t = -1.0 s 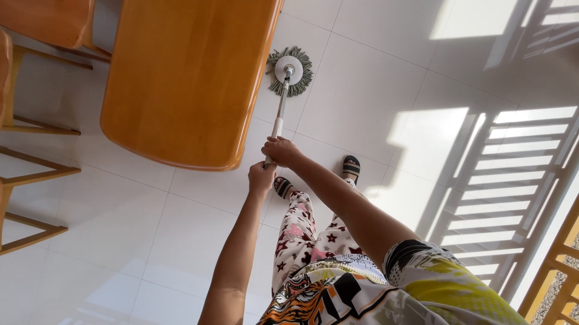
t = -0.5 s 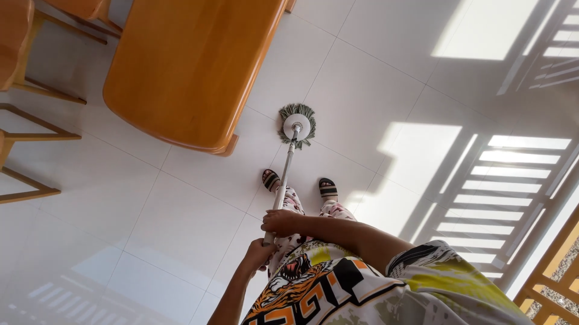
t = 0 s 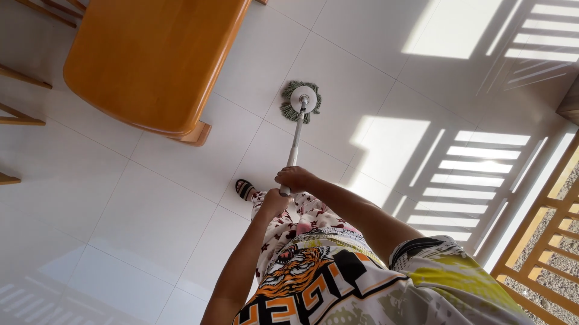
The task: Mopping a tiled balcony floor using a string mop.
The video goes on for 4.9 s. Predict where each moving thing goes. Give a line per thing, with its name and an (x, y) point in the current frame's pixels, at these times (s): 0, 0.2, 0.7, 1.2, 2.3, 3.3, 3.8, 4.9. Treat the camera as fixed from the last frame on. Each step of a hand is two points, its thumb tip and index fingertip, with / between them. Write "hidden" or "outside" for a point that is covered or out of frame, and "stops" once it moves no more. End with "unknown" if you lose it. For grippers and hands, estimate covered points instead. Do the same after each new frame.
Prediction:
string mop with round green head: (298, 132) (311, 131) (264, 206) (240, 260) (310, 226) (235, 290) (204, 306) (191, 243)
left hand: (290, 201)/(287, 202) (304, 188)/(299, 190) (239, 286)/(234, 281) outside (285, 305)/(279, 302) outside outside outside
right hand: (290, 189)/(282, 184) (300, 176)/(296, 172) (243, 267)/(237, 262) outside/(223, 324) (281, 285)/(277, 280) outside outside (190, 315)/(186, 314)

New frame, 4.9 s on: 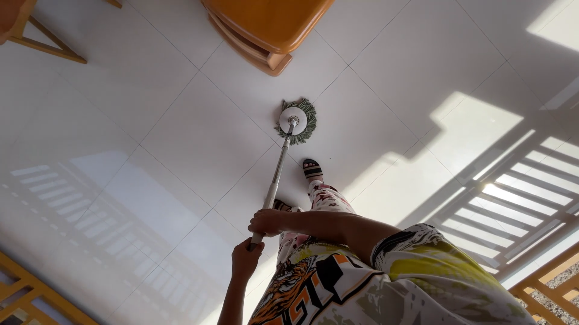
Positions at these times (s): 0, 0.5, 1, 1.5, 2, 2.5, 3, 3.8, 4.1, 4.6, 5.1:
string mop with round green head: (280, 165) (298, 139) (217, 211) (235, 210) (242, 236) (268, 259) (261, 247) (201, 197) (157, 166) (11, 146) outside
left hand: (262, 244)/(255, 248) (274, 201)/(268, 197) (175, 274)/(176, 269) (198, 263)/(192, 271) (201, 303)/(199, 300) (240, 316)/(238, 314) (216, 299)/(214, 298) (167, 228)/(164, 230) (107, 197)/(117, 196) outside outside
right hand: (262, 232)/(259, 230) (274, 190)/(269, 186) (185, 261)/(181, 259) (207, 248)/(204, 245) (207, 277)/(205, 273) (249, 286)/(244, 283) (229, 271)/(224, 264) (195, 215)/(185, 206) (141, 192)/(133, 184) (31, 175)/(20, 171) outside

